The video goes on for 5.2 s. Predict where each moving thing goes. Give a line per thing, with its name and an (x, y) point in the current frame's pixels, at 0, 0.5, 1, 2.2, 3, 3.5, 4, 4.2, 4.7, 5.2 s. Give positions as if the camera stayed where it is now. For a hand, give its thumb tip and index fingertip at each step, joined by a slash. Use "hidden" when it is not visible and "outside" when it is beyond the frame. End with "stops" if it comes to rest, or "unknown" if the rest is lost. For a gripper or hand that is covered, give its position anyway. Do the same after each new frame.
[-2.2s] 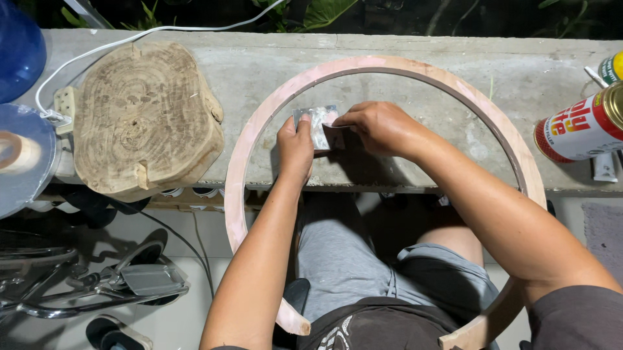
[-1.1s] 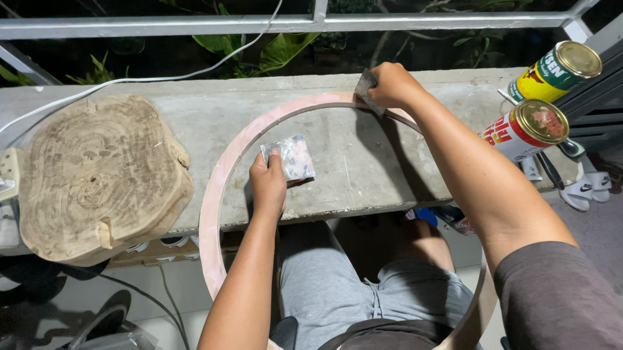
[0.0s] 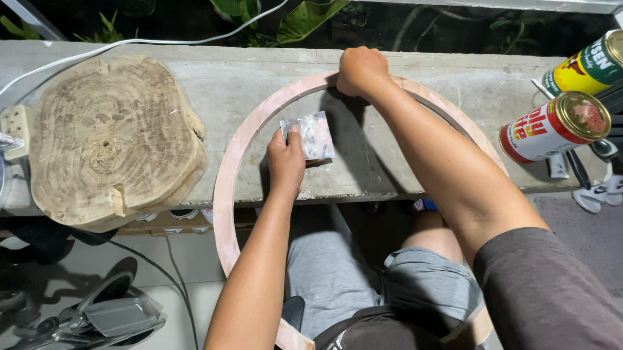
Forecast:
metal scraper with dark back: hidden (388, 54) (414, 74) (430, 68) hidden hidden (392, 62) (421, 61) (422, 71) (407, 82)
left hand: (293, 127)/(301, 135) (293, 128)/(297, 141) (292, 129)/(295, 144) (293, 128)/(296, 143) (293, 129)/(296, 144) (293, 129)/(300, 129) (299, 127)/(304, 126) (295, 127)/(300, 126) (284, 130)/(289, 129) (284, 129)/(290, 127)
right hand: (346, 78)/(351, 76) (399, 55)/(396, 60) (423, 79)/(407, 69) (446, 88)/(440, 83) (376, 79)/(380, 76) (337, 77)/(338, 74) (403, 73)/(382, 58) (426, 65)/(421, 57) (428, 79)/(414, 66) (423, 94)/(407, 81)

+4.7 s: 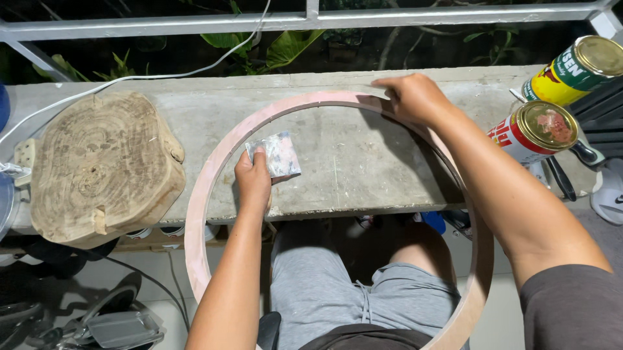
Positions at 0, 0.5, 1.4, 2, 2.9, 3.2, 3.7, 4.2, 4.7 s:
metal scraper with dark back: (384, 88) (374, 100) hidden hidden (366, 98) (345, 114) (336, 112) (323, 104) (375, 96)
left hand: (254, 150)/(260, 149) (255, 150)/(261, 148) (256, 149)/(263, 150) (258, 147)/(266, 155) (256, 150)/(263, 149) (254, 149)/(261, 148) (257, 151)/(263, 149) (256, 154)/(262, 153) (269, 145)/(273, 141)
right hand: (390, 96)/(377, 84) (390, 110)/(375, 99) (383, 103)/(393, 94) (327, 94)/(334, 88) (366, 100)/(366, 104) (339, 115)/(343, 115) (333, 119)/(338, 115) (322, 110)/(322, 106) (373, 102)/(376, 95)

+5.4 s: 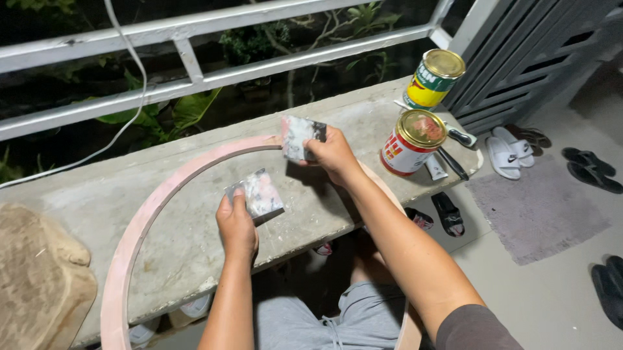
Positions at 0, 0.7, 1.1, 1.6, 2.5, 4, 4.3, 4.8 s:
putty-smeared metal scraper: (255, 195) (253, 192) (253, 193) (251, 194) (252, 196) (254, 196) (258, 199) (264, 218)
metal scraper with dark back: (304, 139) (293, 129) (310, 117) (286, 140) (282, 146) (299, 180) (281, 220) (298, 223)
left hand: (237, 193)/(240, 187) (235, 188)/(243, 186) (235, 189)/(244, 189) (232, 190)/(241, 190) (232, 195)/(240, 194) (234, 192)/(240, 187) (245, 199)/(249, 198) (249, 210)/(252, 207)
right hand: (301, 142)/(301, 137) (306, 140)/(285, 121) (310, 121)/(309, 113) (310, 145)/(285, 135) (306, 144)/(283, 144) (303, 188)/(283, 167) (289, 223)/(267, 220) (306, 239)/(286, 229)

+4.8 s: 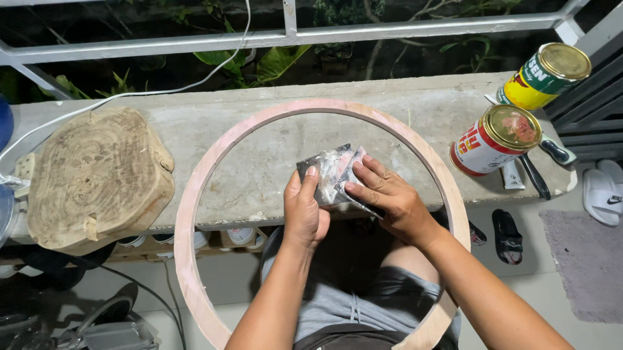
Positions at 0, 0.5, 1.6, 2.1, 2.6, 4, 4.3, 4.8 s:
putty-smeared metal scraper: (325, 175) (318, 185) (338, 203) (342, 196) (349, 193) (344, 161) (340, 154) (337, 152)
metal scraper with dark back: (358, 185) (381, 172) (403, 201) (409, 182) (404, 188) (379, 106) (377, 100) (372, 99)
left hand: (314, 164)/(318, 162) (298, 174)/(304, 169) (325, 186)/(329, 180) (327, 181)/(336, 183) (335, 177)/(345, 186) (335, 146)/(340, 151) (330, 141)/(336, 144) (325, 142)/(332, 141)
right hand: (362, 201)/(346, 188) (384, 182)/(375, 157) (398, 197)/(405, 173) (408, 178)/(403, 170) (402, 179)/(399, 172) (380, 108)/(376, 96) (375, 97)/(374, 86) (369, 106)/(374, 99)

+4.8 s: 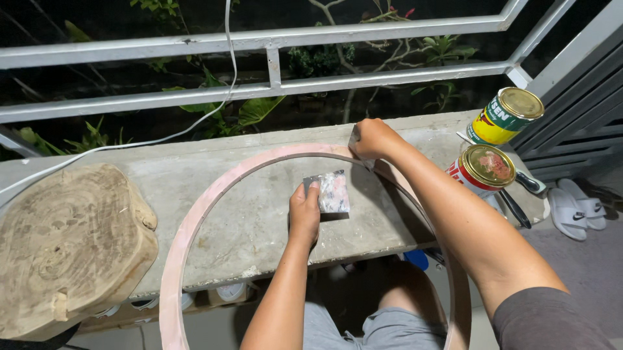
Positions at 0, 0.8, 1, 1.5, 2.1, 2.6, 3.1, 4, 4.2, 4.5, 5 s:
putty-smeared metal scraper: (327, 192) (311, 188) (309, 186) stops
metal scraper with dark back: (356, 140) (339, 137) (330, 135) (309, 141) (368, 145) (345, 144) (338, 153) (337, 151) (344, 155) (362, 150) (351, 155)
left hand: (315, 183)/(321, 182) (298, 185)/(305, 190) (295, 187)/(303, 191) (290, 185)/(298, 187) stops
right hand: (354, 147)/(358, 140) (341, 150)/(341, 143) (334, 150)/(333, 145) (315, 151)/(314, 151) (369, 148)/(360, 138) (350, 147)/(338, 143) (354, 162)/(336, 156) (353, 152)/(334, 151) (356, 158)/(340, 155) (378, 150)/(359, 148) (368, 163)/(350, 156)

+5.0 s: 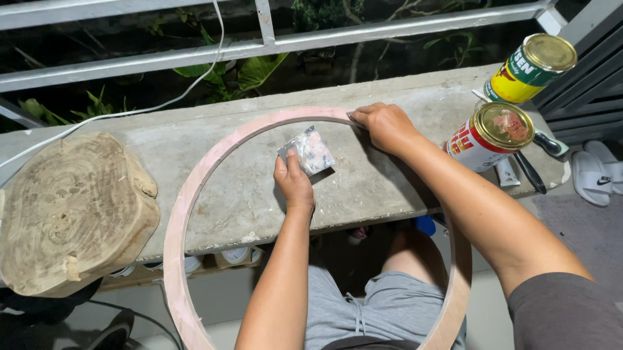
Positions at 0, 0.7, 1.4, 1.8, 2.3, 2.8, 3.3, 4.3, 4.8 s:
metal scraper with dark back: (354, 118) (352, 112) (378, 109) (370, 122) (362, 114) (367, 120) (391, 125) (358, 116) (383, 138)
right hand: (372, 126)/(353, 119) (365, 115)/(345, 112) (401, 114)/(372, 107) (391, 135)/(368, 118) (378, 124)/(357, 111) (388, 125)/(364, 119) (399, 133)/(385, 125) (374, 120)/(353, 116) (402, 138)/(375, 135)

